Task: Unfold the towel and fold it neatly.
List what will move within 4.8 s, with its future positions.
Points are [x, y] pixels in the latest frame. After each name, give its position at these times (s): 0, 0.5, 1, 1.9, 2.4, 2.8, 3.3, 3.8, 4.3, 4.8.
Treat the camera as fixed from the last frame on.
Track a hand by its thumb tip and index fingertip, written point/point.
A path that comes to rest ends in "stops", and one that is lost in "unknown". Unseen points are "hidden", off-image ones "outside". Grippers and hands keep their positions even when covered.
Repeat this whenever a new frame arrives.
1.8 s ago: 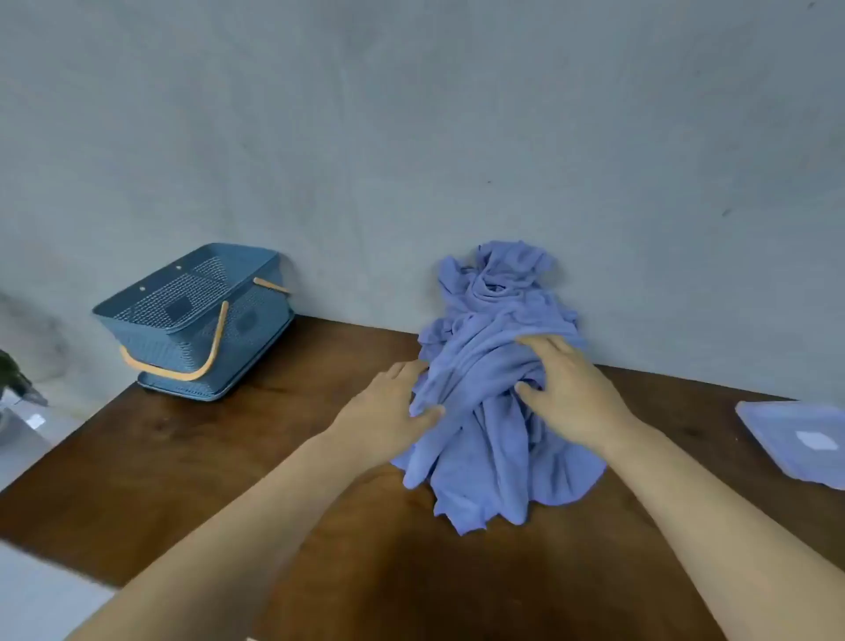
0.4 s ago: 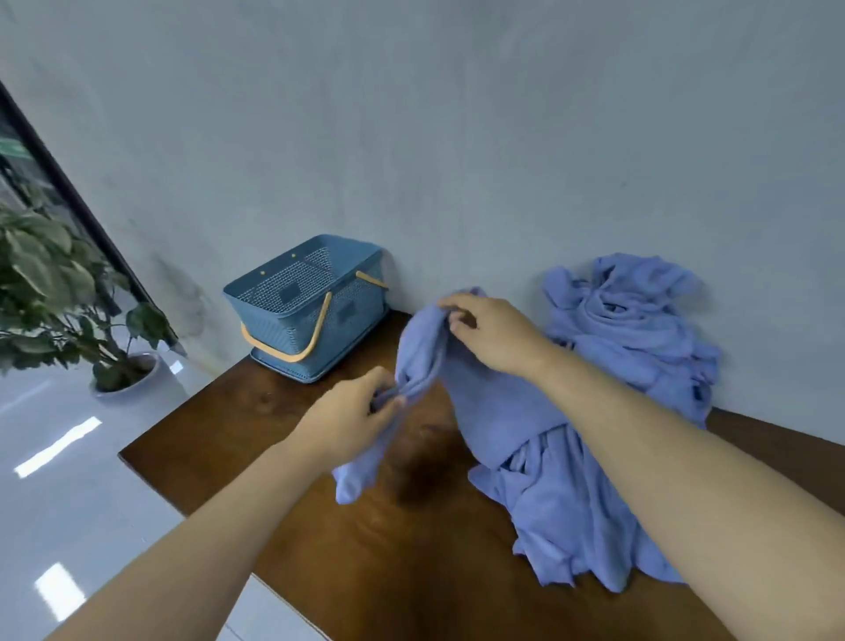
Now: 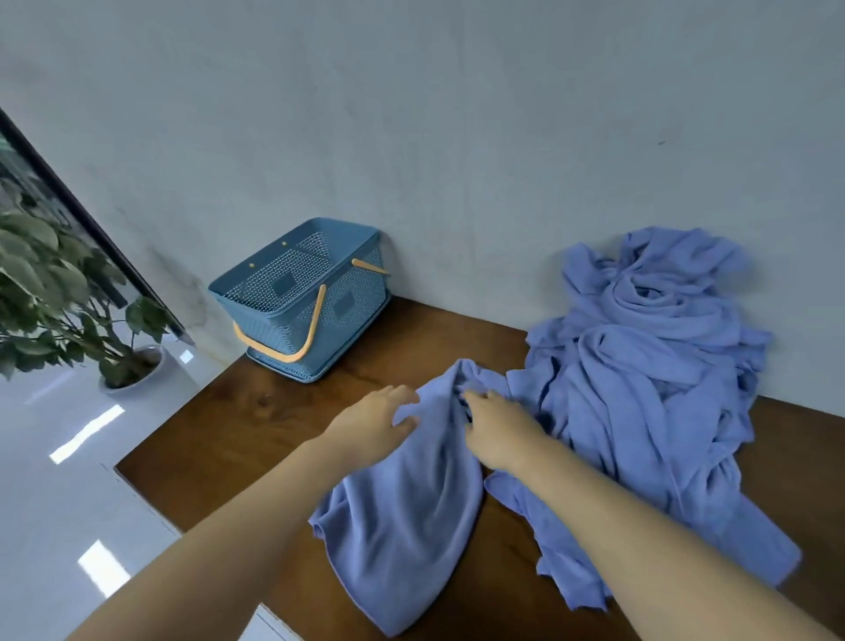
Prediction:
single blue towel: [416, 492] [398, 486] [405, 444] [424, 493] [436, 478] [434, 476] [442, 471] [432, 470] [441, 458] [453, 434]
pile of blue towels: [654, 403] [654, 403] [654, 403] [654, 403] [705, 410] [757, 430] [766, 417] stops
left hand: [417, 418]/[418, 403] [392, 398]/[361, 418] [418, 364]/[398, 370] [408, 347]/[401, 342] [408, 359]/[423, 355] [408, 356]/[417, 349] [402, 350]/[399, 358] [400, 346]/[390, 335] [398, 341]/[400, 336] [431, 334]/[426, 332]
right hand: [475, 420]/[470, 413] [429, 426]/[425, 430] [440, 400]/[437, 401] [453, 393]/[455, 382] [533, 366]/[546, 348] [531, 374]/[541, 363] [516, 378]/[521, 376] [466, 391]/[486, 377] [510, 394]/[509, 378] [512, 373]/[516, 355]

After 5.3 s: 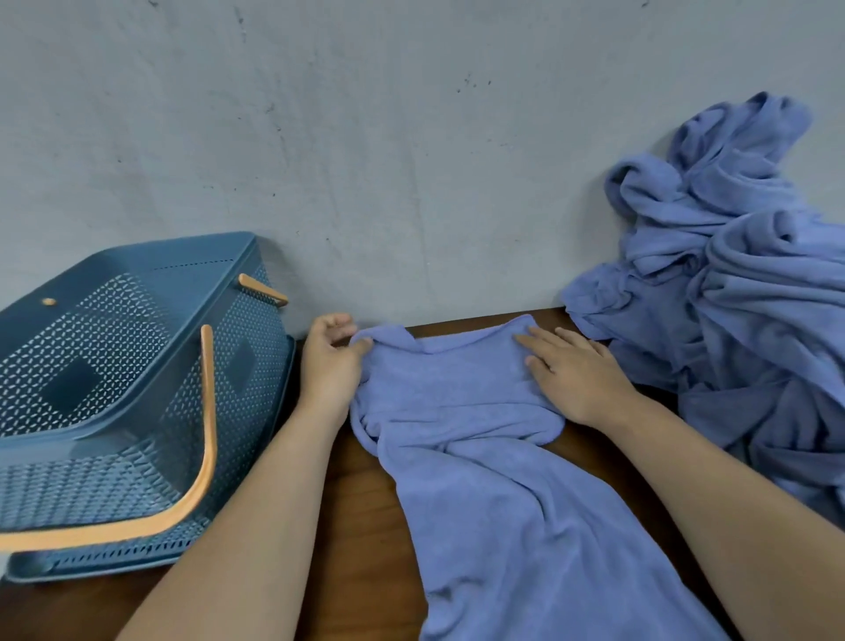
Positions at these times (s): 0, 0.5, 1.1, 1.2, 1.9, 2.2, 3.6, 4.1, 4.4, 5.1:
single blue towel: [499, 486] [494, 482] [483, 471] [484, 473] [509, 515] [522, 560] [526, 562] [521, 553] [527, 581] [551, 624]
left hand: [363, 337]/[348, 321] [371, 361]/[391, 347] [360, 337]/[360, 337] [351, 350]/[367, 329] [344, 380]/[348, 387] [398, 450]/[380, 484] [383, 452]/[363, 445] [371, 436]/[342, 435] [353, 445]/[335, 435] [409, 547]/[390, 580]
right hand: [530, 354]/[518, 330] [522, 354]/[520, 328] [525, 358]/[516, 329] [526, 358]/[515, 329] [545, 376]/[543, 374] [556, 468]/[551, 449] [549, 446]/[590, 466] [575, 429]/[593, 424] [580, 421]/[598, 426] [656, 497]/[680, 527]

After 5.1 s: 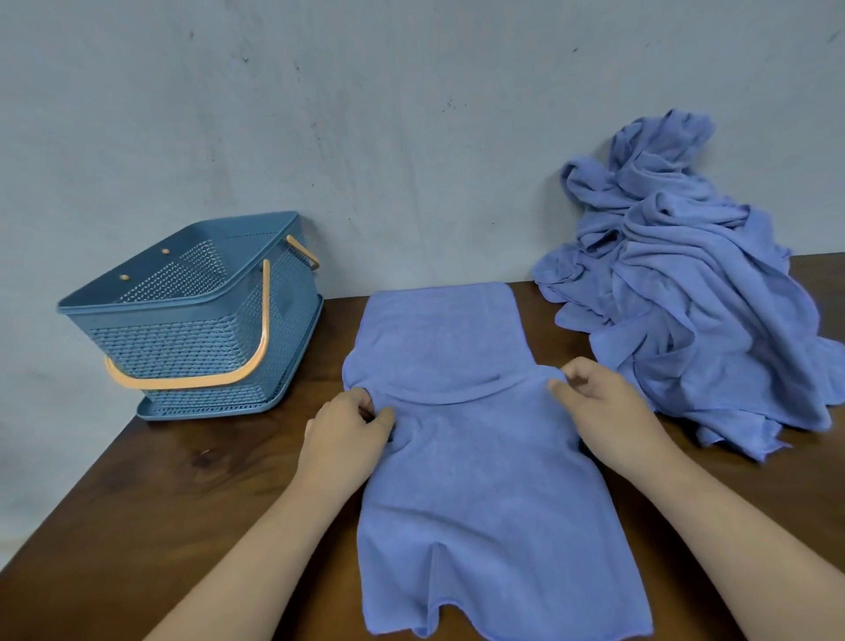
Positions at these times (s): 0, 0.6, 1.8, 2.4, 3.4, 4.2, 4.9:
single blue towel: [473, 456] [474, 457] [472, 463] [475, 469] [459, 454] [451, 395] [452, 388]
left hand: [385, 408]/[371, 426] [368, 424]/[334, 408] [327, 540]/[369, 525] [366, 538]/[372, 516] [340, 528]/[349, 517] [349, 381]/[344, 379] [337, 476]/[333, 488]
right hand: [552, 382]/[565, 400] [561, 438]/[537, 400] [550, 421]/[532, 396] [556, 491]/[547, 507] [624, 479]/[609, 491] [524, 363]/[534, 344] [542, 384]/[524, 358]

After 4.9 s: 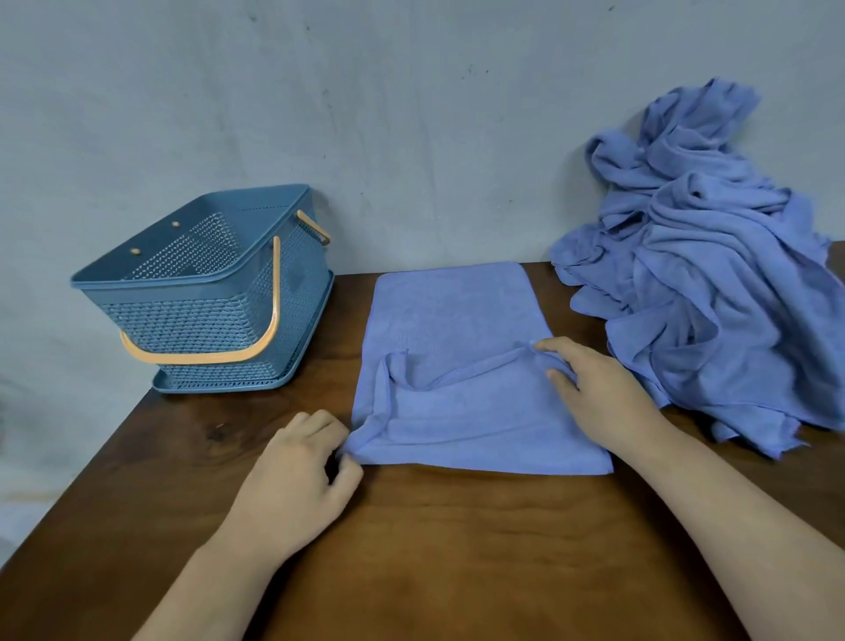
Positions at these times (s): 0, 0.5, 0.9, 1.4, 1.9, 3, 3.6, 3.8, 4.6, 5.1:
single blue towel: [462, 374] [464, 380] [462, 377] [464, 377] [461, 380] [472, 424] [473, 431] [475, 451] [478, 483] [480, 458]
left hand: [346, 457]/[343, 469] [373, 488]/[368, 454] [337, 457]/[351, 442] [367, 461]/[356, 456] [351, 447]/[344, 471] [370, 359]/[374, 376] [380, 402]/[380, 358] [375, 430]/[383, 378] [397, 478]/[387, 438] [342, 370]/[360, 362]
right hand: [554, 372]/[537, 344] [555, 370]/[538, 345] [556, 371]/[539, 345] [556, 371]/[538, 345] [557, 370]/[537, 345] [576, 351]/[577, 368] [550, 394]/[544, 381] [562, 425]/[555, 408] [572, 446]/[565, 422] [601, 367]/[574, 342]

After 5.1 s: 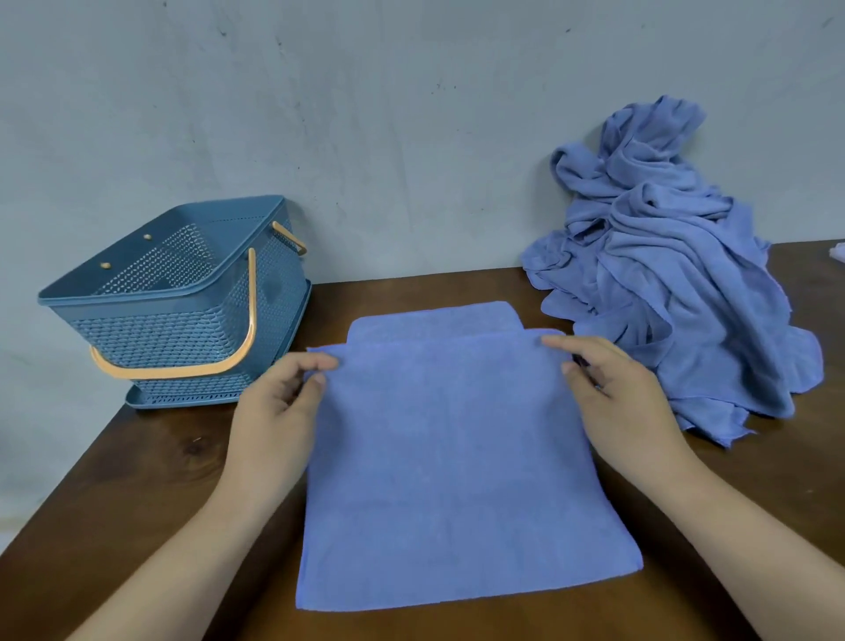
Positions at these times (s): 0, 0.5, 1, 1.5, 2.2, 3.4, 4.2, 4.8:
single blue towel: [456, 460] [452, 422] [452, 446] [451, 441] [448, 439] [449, 404] [440, 398] [440, 398]
left hand: [319, 379]/[337, 371] [370, 338]/[369, 323] [367, 369]/[366, 355] [366, 359]/[359, 343] [349, 344]/[344, 328] [403, 336]/[377, 308] [386, 421]/[374, 372] [450, 479]/[448, 406]
right hand: [567, 368]/[541, 345] [512, 331]/[495, 334] [519, 361]/[513, 340] [511, 345]/[502, 328] [532, 344]/[506, 318] [464, 337]/[477, 302] [498, 412]/[500, 359] [464, 461]/[460, 392]

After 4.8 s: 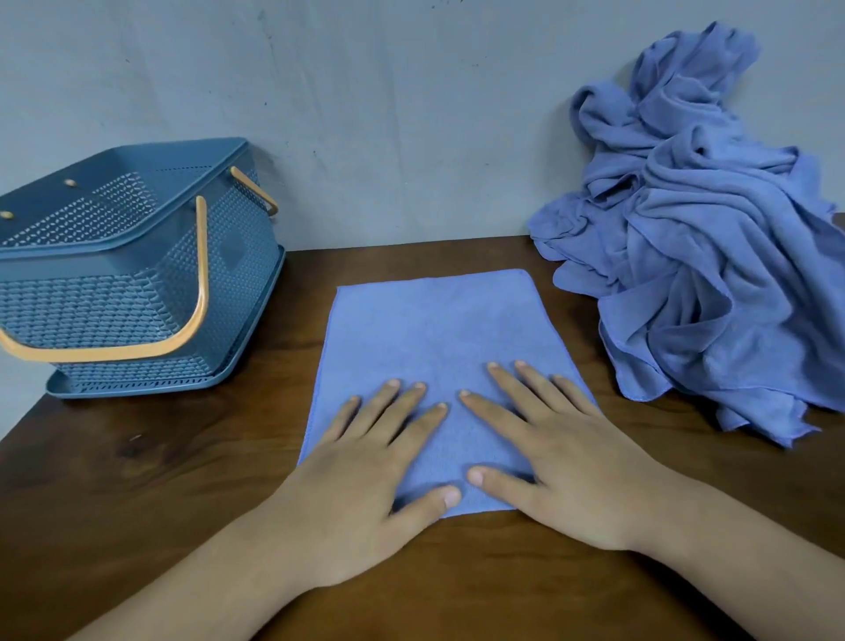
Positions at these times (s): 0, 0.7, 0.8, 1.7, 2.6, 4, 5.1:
single blue towel: [442, 386] [446, 379] [445, 379] [455, 387] [453, 349] stops
left hand: [458, 492]/[452, 397] [457, 470]/[448, 483] [487, 501]/[459, 479] [314, 479]/[324, 468] [342, 294]/[329, 282] [334, 326]/[351, 299] [410, 338]/[390, 292]
right hand: [475, 468]/[467, 379] [496, 488]/[489, 479] [500, 473]/[494, 474] [595, 426]/[572, 420] [536, 274]/[538, 257] [543, 296]/[524, 284] [487, 353]/[508, 295]

